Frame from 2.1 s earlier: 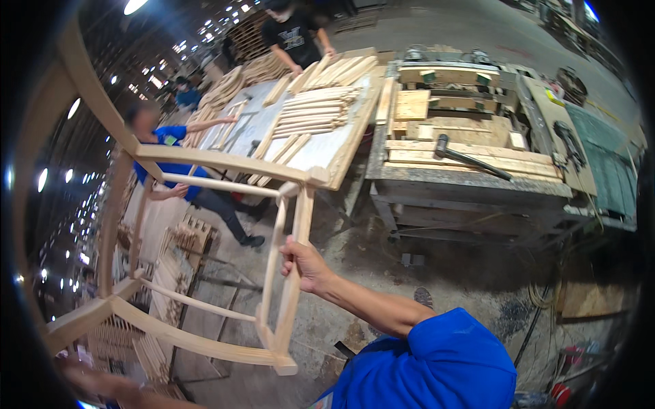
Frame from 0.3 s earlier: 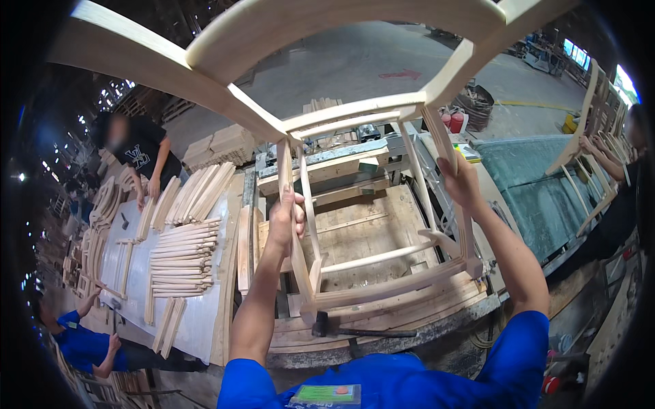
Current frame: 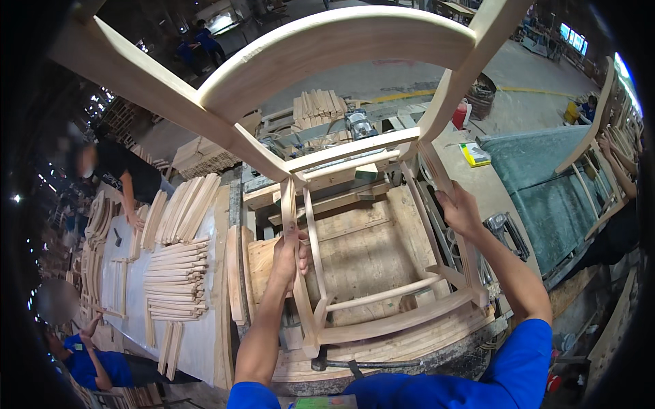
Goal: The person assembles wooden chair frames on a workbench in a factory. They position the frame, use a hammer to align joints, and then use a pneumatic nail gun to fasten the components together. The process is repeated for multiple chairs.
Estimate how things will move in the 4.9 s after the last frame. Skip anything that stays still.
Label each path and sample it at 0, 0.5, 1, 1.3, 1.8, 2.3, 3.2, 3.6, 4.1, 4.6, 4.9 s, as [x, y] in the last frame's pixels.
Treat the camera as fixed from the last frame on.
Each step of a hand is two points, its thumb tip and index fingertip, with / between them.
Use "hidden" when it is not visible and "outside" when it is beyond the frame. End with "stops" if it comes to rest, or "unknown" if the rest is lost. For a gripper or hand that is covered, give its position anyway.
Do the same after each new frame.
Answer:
wooden chair frame: [353, 164] [351, 170] [352, 187] [351, 198] [342, 206] [335, 214] [335, 208] [336, 204] stops
left hand: [290, 222]/[305, 237] [297, 220]/[306, 235] [312, 235]/[312, 241] [313, 241]/[308, 242] [302, 269]/[292, 246] [294, 278]/[281, 255] [296, 272]/[278, 251] [300, 268]/[274, 256] [299, 260]/[269, 252] [298, 252]/[270, 245] [297, 252]/[269, 244]
right hand: [440, 191]/[444, 183] [436, 187]/[438, 185] [406, 205]/[411, 203] [402, 214]/[406, 210] [407, 240]/[410, 234] [399, 250]/[403, 244] [398, 259]/[400, 257] [402, 230]/[411, 225] [404, 236]/[399, 246] [416, 239]/[408, 252] [412, 245]/[409, 259]

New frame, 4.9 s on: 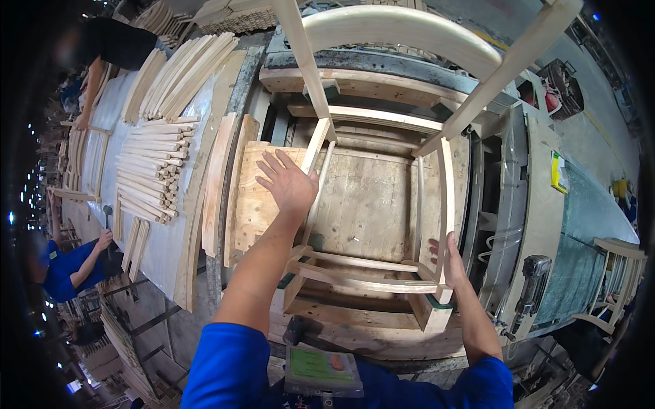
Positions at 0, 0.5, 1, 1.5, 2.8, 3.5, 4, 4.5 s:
black rubber mallet: [305, 333] [305, 333] [305, 333] [305, 333] [305, 333] [387, 362] outside [402, 361]
left hand: [310, 174]/[275, 152] [311, 173]/[276, 150] [310, 174]/[275, 151] [309, 174]/[274, 152] [310, 176]/[275, 153] [358, 263]/[345, 259] [360, 265]/[346, 262] [356, 264]/[352, 252]
right hand: [455, 233]/[437, 235] [456, 235]/[448, 231] [509, 336]/[513, 334] [509, 334]/[510, 334] [462, 341]/[472, 332] [403, 372]/[406, 365] [519, 387]/[509, 376] [417, 371]/[422, 370]

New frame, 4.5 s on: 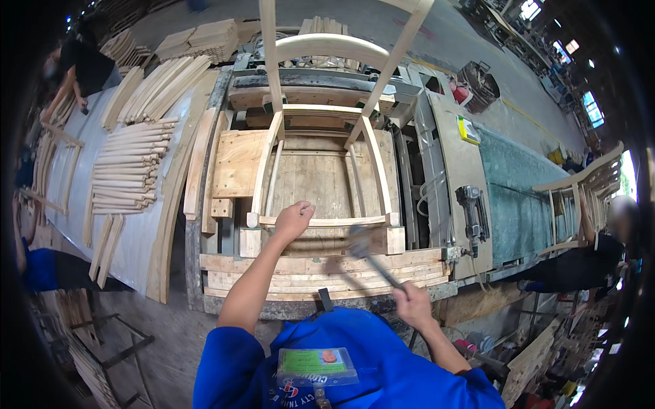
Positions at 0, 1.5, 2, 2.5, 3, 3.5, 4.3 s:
black rubber mallet: [376, 264] [302, 279] stops
pneumatic nail gun: [473, 213] [449, 171] [370, 190] [375, 196] [374, 194] [377, 197] [375, 191]
left hand: [313, 209]/[309, 206] [412, 215]/[406, 218] [389, 200]/[406, 204] [389, 201]/[407, 198] [392, 202]/[412, 201] [393, 201]/[416, 200] [387, 201]/[406, 203]
right hand: [396, 291]/[401, 292] [459, 170]/[465, 180] [361, 178]/[366, 193] [362, 192]/[372, 203] [360, 189]/[371, 203] [363, 192]/[374, 204] [361, 184]/[374, 196]

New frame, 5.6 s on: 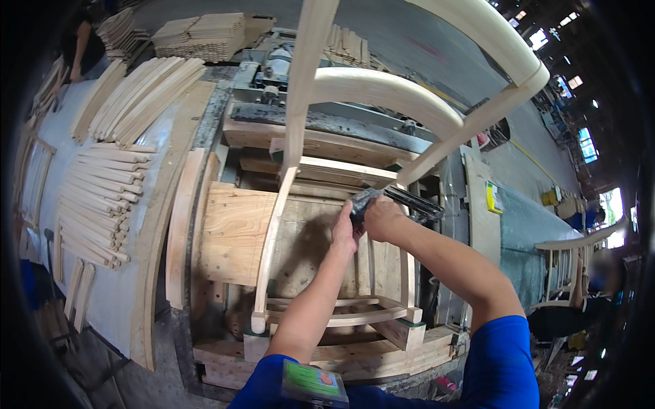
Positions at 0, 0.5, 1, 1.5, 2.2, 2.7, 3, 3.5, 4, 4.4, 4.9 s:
pneumatic nail gun: [387, 204] [340, 186] [332, 181] [342, 251] [313, 308] [328, 286] [324, 251] [301, 226] [304, 233] [290, 278] [288, 285]
left hand: [348, 200]/[355, 203] [314, 201]/[328, 194] [311, 196]/[324, 186] [320, 270]/[337, 269] [298, 317]/[304, 318] [334, 295]/[330, 296] [288, 217]/[269, 194] [280, 217]/[267, 190] stops
right hand: [370, 227]/[374, 216] [346, 218]/[338, 205] [339, 212]/[334, 202] [341, 243]/[333, 245] [319, 278]/[302, 288] [324, 272]/[324, 284] [317, 234]/[313, 249] [297, 212]/[294, 225] [302, 220]/[305, 233] [286, 269]/[296, 265] [281, 279]/[286, 274]

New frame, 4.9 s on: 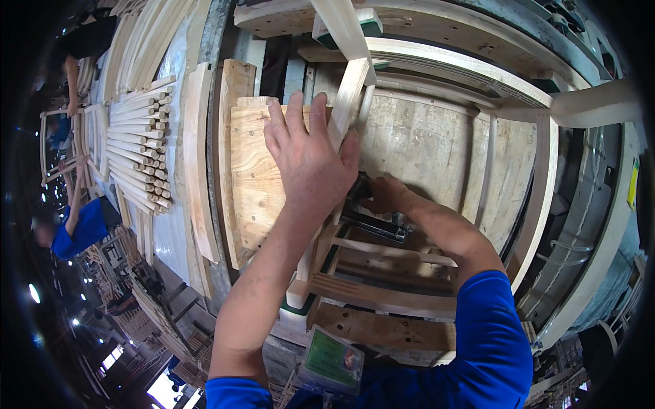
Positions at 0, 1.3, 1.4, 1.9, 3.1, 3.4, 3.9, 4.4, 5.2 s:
pneumatic nail gun: [370, 210] [459, 151] [457, 152] [437, 180] [468, 213] [477, 256] [598, 323] [563, 321] [563, 321]
right hand: [362, 203]/[371, 194] [467, 134]/[451, 142] [466, 137]/[452, 142] [430, 170]/[438, 166] [460, 213]/[460, 203] [502, 266]/[507, 240] [585, 332]/[597, 330] [547, 350]/[544, 343] [564, 325]/[568, 318]

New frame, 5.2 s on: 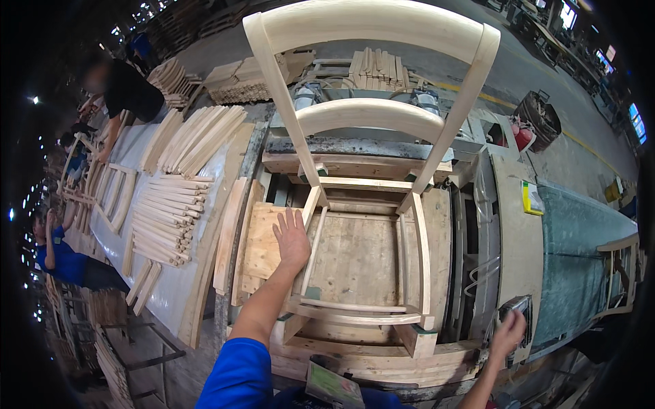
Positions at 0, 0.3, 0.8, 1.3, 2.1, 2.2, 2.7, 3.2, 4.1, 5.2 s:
wooden chair frame: [365, 187] [369, 183] [402, 151] [503, 76] hidden hidden hidden [630, 242] hidden hidden
left hand: [304, 236]/[297, 210] [305, 234]/[301, 208] [318, 218]/[313, 188] [275, 238]/[300, 202] unknown
right hand: [509, 317]/[512, 313] [417, 270]/[422, 267] [461, 276]/[466, 273] [545, 374]/[549, 365] unknown

